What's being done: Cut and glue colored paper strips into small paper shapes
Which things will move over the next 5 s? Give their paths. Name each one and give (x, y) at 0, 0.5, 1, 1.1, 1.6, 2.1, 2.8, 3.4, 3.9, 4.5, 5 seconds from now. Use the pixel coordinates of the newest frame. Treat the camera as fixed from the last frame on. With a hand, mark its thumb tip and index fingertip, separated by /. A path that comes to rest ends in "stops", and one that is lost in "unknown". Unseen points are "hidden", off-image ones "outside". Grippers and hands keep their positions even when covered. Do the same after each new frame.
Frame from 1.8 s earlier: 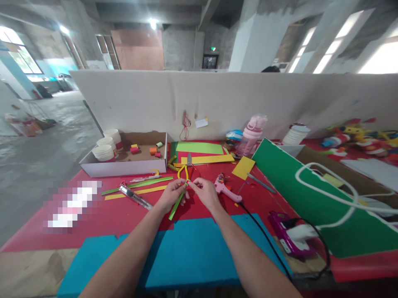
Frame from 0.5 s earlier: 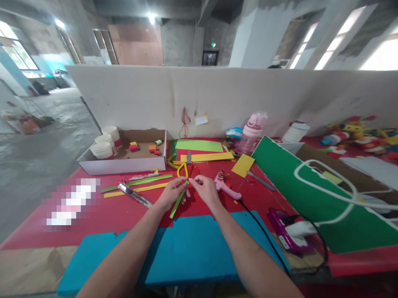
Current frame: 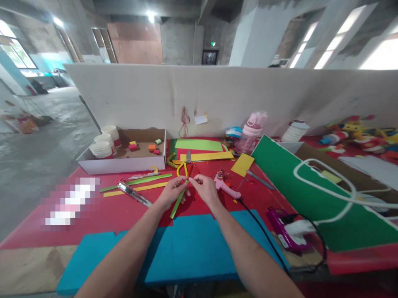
joined green and red paper strips: (183, 190) (178, 184) (188, 183) (188, 183) (188, 185) (176, 170) (188, 178) (187, 179) (187, 178) (188, 178) (183, 180)
left hand: (190, 182)/(190, 179) (182, 175)/(182, 178) (187, 178)/(186, 182) (188, 178)/(187, 184) (189, 181)/(186, 183) (174, 172)/(173, 173) (184, 177)/(184, 179) (185, 178)/(183, 182) (186, 181)/(184, 182) (187, 181)/(184, 183) (188, 184)/(185, 184)
right hand: (190, 177)/(193, 185) (193, 175)/(193, 175) (186, 178)/(186, 179) (186, 178)/(186, 180) (188, 181)/(188, 182) (189, 178)/(189, 177) (187, 179)/(188, 183) stops

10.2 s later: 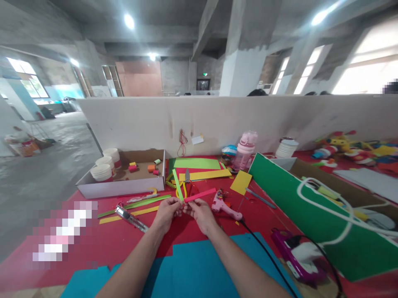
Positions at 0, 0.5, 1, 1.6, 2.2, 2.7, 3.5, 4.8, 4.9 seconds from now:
right hand: (187, 200)/(186, 202) (185, 202)/(184, 202) (188, 199)/(188, 201) (186, 201)/(186, 201) (186, 202)/(186, 201) (187, 202)/(187, 202) (186, 203)/(187, 203) (209, 188)/(209, 191) (196, 195)/(197, 196)

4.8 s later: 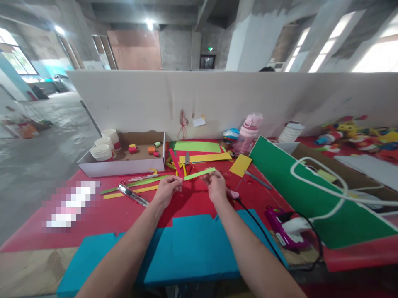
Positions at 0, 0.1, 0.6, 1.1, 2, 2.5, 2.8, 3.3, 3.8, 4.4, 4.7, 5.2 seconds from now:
right hand: (208, 169)/(208, 172) (196, 175)/(197, 176) (187, 181)/(186, 181) (188, 178)/(188, 180) (185, 181)/(187, 183) (187, 179)/(188, 181) (187, 180)/(187, 182) (191, 176)/(192, 180) (206, 168)/(208, 172) (189, 181)/(189, 181) stops

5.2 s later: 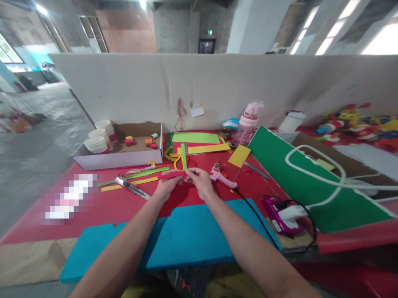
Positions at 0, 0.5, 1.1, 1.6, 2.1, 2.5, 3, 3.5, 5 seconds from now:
joined green and red paper strips: (184, 169) (187, 169) (188, 170) (188, 170) (187, 170) (188, 171) (193, 164) (189, 168) (187, 171)
right hand: (186, 170)/(186, 171) (185, 170)/(186, 173) (183, 172)/(185, 174) (183, 173)/(184, 173) (183, 173)/(184, 174) (184, 171)/(186, 174) (192, 164)/(193, 168) (186, 168)/(188, 169) (183, 173)/(185, 173)

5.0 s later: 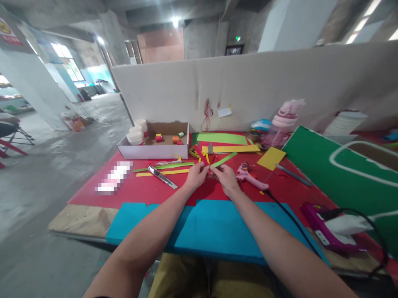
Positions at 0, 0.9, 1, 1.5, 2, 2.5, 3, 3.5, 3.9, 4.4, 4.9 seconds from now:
left hand: (210, 166)/(208, 171) (211, 166)/(207, 169) (211, 166)/(208, 170) (211, 165)/(207, 169) (208, 164)/(205, 168) (210, 166)/(207, 169) (211, 167)/(208, 170) (213, 168)/(213, 169) (211, 167)/(209, 168) (208, 168)/(207, 162) (211, 166)/(205, 171)
right hand: (209, 166)/(211, 167) (210, 166)/(210, 168) (210, 166)/(210, 167) (213, 164)/(212, 166) (236, 154)/(236, 157) (212, 166)/(211, 165) (210, 166)/(210, 166) (216, 163)/(214, 164) (211, 165)/(210, 164) (215, 164)/(215, 164) (209, 169)/(212, 169)

